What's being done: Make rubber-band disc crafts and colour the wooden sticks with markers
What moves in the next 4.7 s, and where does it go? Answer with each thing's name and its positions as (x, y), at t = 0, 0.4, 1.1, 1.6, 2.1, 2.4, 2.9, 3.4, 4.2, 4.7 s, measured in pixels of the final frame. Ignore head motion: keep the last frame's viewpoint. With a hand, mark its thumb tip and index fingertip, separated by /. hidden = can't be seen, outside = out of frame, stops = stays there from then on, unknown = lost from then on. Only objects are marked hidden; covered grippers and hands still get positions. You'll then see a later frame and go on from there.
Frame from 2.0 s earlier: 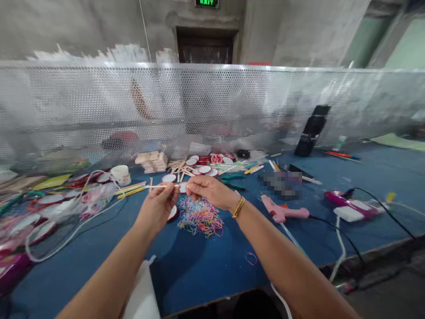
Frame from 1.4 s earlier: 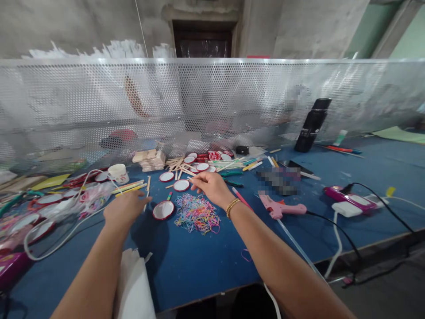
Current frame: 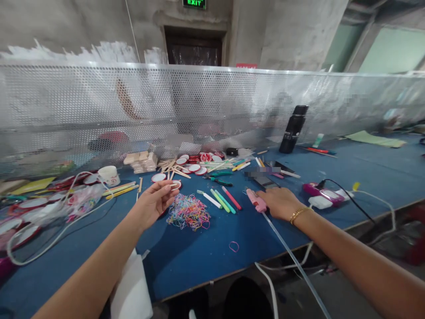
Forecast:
pink hot glue gun: (260, 203) (265, 174) (231, 200) (228, 203) (226, 203) (227, 203) (226, 202) (230, 202) (263, 211) (259, 213)
flat wooden craft stick: (174, 183) (192, 173) (195, 188) (197, 190) (197, 190) (197, 190) (197, 190) (194, 187) (158, 173) (148, 169)
left hand: (173, 187)/(171, 184) (191, 178)/(191, 170) (194, 190)/(194, 181) (194, 192)/(195, 182) (195, 193)/(196, 182) (195, 192)/(196, 182) (195, 192)/(196, 182) (193, 188)/(193, 178) (155, 165)/(155, 161) (145, 164)/(144, 159)
right hand: (269, 206)/(260, 198) (264, 185)/(260, 177) (234, 208)/(219, 210) (231, 211)/(220, 220) (230, 211)/(221, 222) (230, 210)/(221, 222) (229, 210)/(222, 223) (232, 211)/(221, 221) (272, 215)/(267, 209) (169, 216)/(181, 205)

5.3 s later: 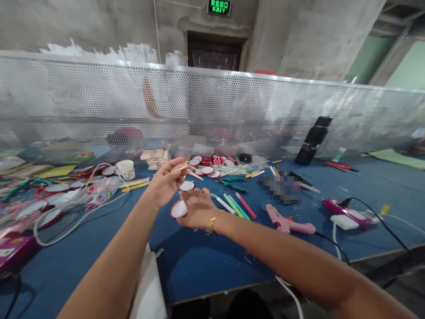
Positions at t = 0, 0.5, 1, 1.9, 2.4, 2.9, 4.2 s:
red-rimmed disc with coloured handle: (179, 209) (225, 214) (214, 214) (212, 213) (212, 213) (212, 211) (194, 182)
flat wooden craft stick: (183, 167) (201, 175) (204, 180) (204, 181) (204, 181) (206, 178) (198, 171)
left hand: (181, 171)/(181, 160) (198, 177)/(201, 168) (201, 182)/(204, 172) (202, 183)/(205, 173) (202, 183)/(205, 173) (200, 180)/(206, 171) (194, 180)/(191, 181)
right hand: (176, 219)/(182, 198) (227, 229)/(223, 198) (218, 227)/(213, 198) (215, 226)/(210, 198) (215, 227)/(209, 197) (216, 224)/(210, 195) (197, 186)/(200, 169)

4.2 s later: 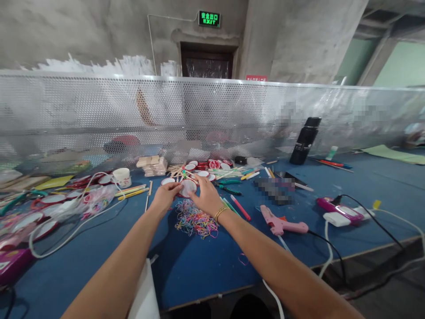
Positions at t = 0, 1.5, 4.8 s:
red-rimmed disc with coloured handle: (188, 188) (184, 198) (137, 213)
left hand: (187, 185)/(184, 187) (175, 174)/(180, 175) (182, 179)/(188, 175)
right hand: (190, 191)/(193, 175) (191, 191)/(190, 196) unknown

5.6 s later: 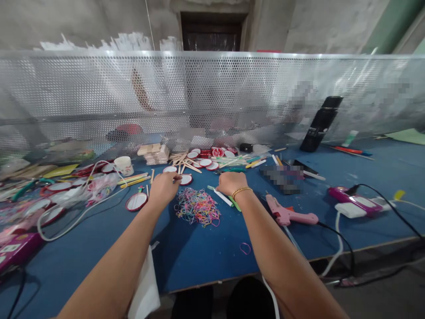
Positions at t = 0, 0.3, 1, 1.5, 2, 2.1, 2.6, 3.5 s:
red-rimmed white disc: (185, 179) (185, 179) (185, 179) (185, 179) (185, 179) (185, 179) (185, 179) (202, 173)
left hand: (179, 180)/(181, 179) (174, 177)/(177, 176) (178, 178)/(178, 178) (170, 193)/(175, 192) (172, 186)/(174, 186) (174, 184)/(175, 183) (178, 185)/(183, 182) (172, 192)/(173, 192)
right hand: (219, 188)/(221, 187) (221, 193)/(220, 188) (213, 188)/(215, 183) (201, 186)/(204, 182) (199, 184)/(203, 182) (199, 184)/(203, 182) (199, 184)/(203, 182) (209, 173)/(206, 163)

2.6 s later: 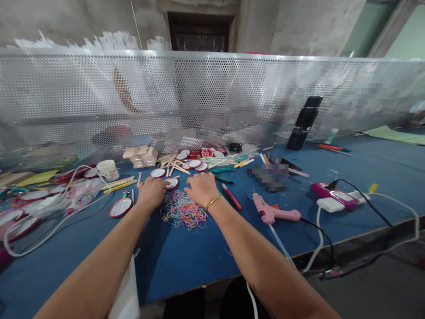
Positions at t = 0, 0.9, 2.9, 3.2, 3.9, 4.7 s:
red-rimmed white disc: (171, 183) (189, 176) (187, 176) (187, 174) (190, 174) (193, 172)
thin pale stick: (127, 198) (127, 198) (127, 198) (127, 198) (167, 190) (148, 185)
left hand: (164, 189)/(169, 186) (158, 197)/(159, 197) unknown
right hand: (185, 188)/(189, 185) (194, 176)/(192, 166) (192, 174)/(189, 166) (194, 173)/(190, 165) (196, 173)/(192, 165) (198, 173)/(196, 164)

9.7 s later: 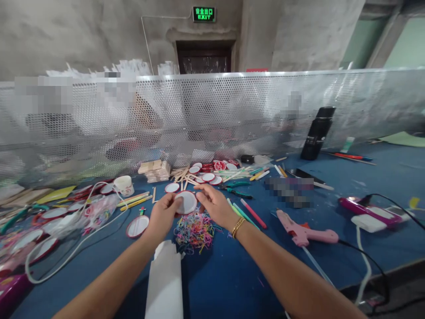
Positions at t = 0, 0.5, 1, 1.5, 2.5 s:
red-rimmed white disc: (187, 203) (176, 203) (177, 203) (183, 207) (182, 203)
left hand: (185, 197)/(183, 202) (178, 197)/(177, 197) (179, 202)/(174, 188) (186, 208)/(188, 204) (183, 204)/(183, 203)
right hand: (198, 195)/(194, 191) (200, 202)/(197, 202) (197, 205)/(196, 206) (195, 201)/(194, 204) (192, 203)/(189, 185)

